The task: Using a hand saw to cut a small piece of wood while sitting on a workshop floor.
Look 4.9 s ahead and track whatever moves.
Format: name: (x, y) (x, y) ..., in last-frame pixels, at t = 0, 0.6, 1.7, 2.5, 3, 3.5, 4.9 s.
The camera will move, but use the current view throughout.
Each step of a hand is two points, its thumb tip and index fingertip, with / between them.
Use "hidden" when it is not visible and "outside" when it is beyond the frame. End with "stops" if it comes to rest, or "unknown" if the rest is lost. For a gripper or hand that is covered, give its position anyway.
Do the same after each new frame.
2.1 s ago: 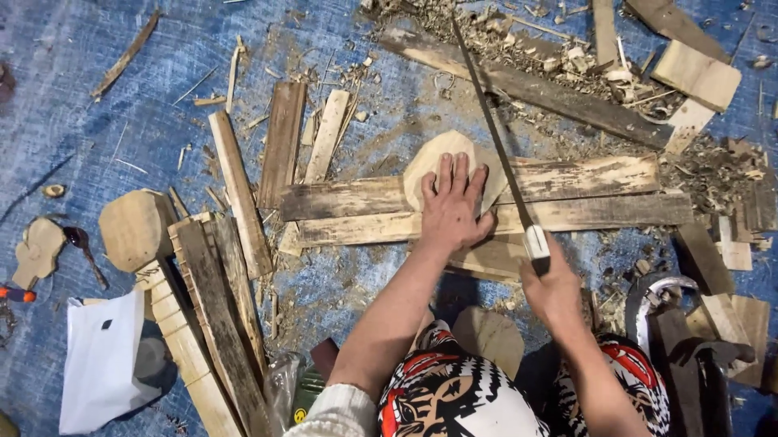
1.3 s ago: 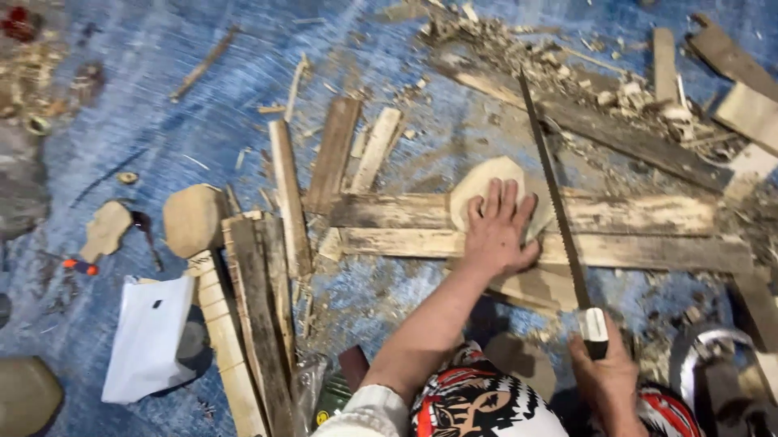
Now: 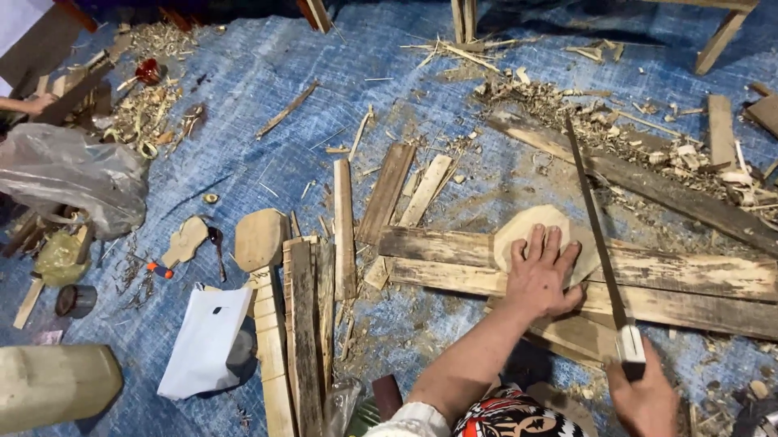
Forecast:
hand saw with black and white handle: (601, 249) (603, 261) (599, 243) (614, 290) (614, 289) (606, 255) (609, 268)
right hand: (616, 370)/(639, 341) (618, 375)/(647, 352) (606, 360)/(628, 326) (612, 414)/(619, 383) (618, 424)/(628, 388) (610, 382)/(638, 352) (615, 381)/(642, 358)

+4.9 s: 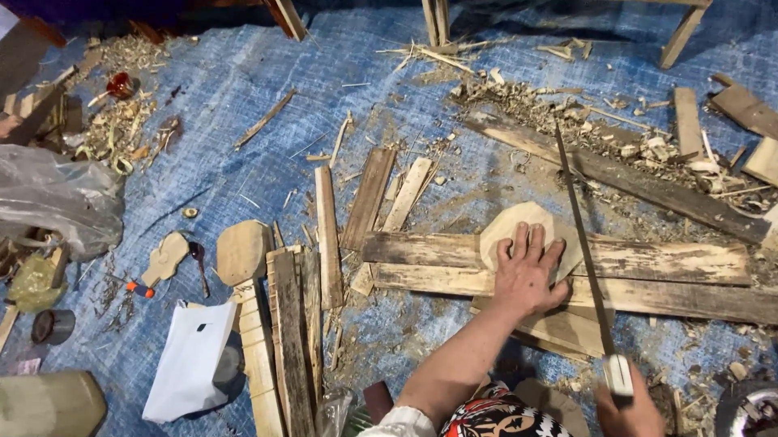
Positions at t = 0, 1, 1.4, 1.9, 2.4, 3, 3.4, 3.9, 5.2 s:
hand saw with black and white handle: (590, 266) (582, 249) (584, 261) (593, 284) (596, 298) (593, 292) (586, 255) (576, 232) (581, 242)
right hand: (601, 376)/(626, 352) (597, 376)/(621, 345) (601, 391)/(621, 355) (611, 424)/(631, 384) outside/(636, 399) (600, 425)/(633, 400) (591, 383)/(620, 357) (593, 359)/(614, 325) (596, 369)/(617, 344)

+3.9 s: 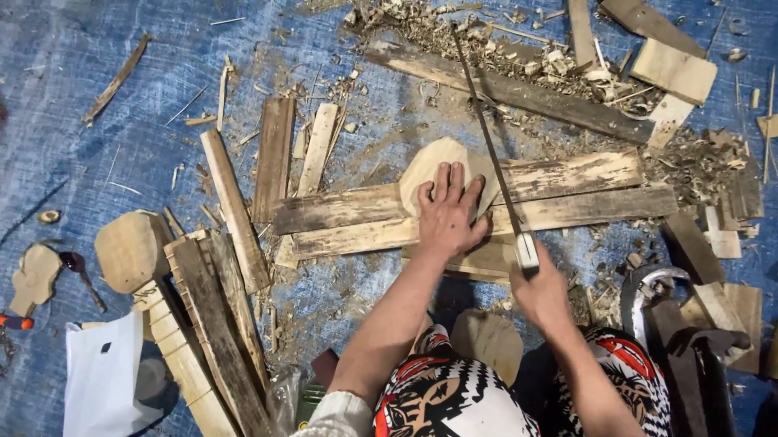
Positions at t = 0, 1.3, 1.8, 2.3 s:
right hand: (516, 275)/(532, 239) (519, 284)/(535, 257) (508, 263)/(525, 236) (526, 293)/(540, 268)

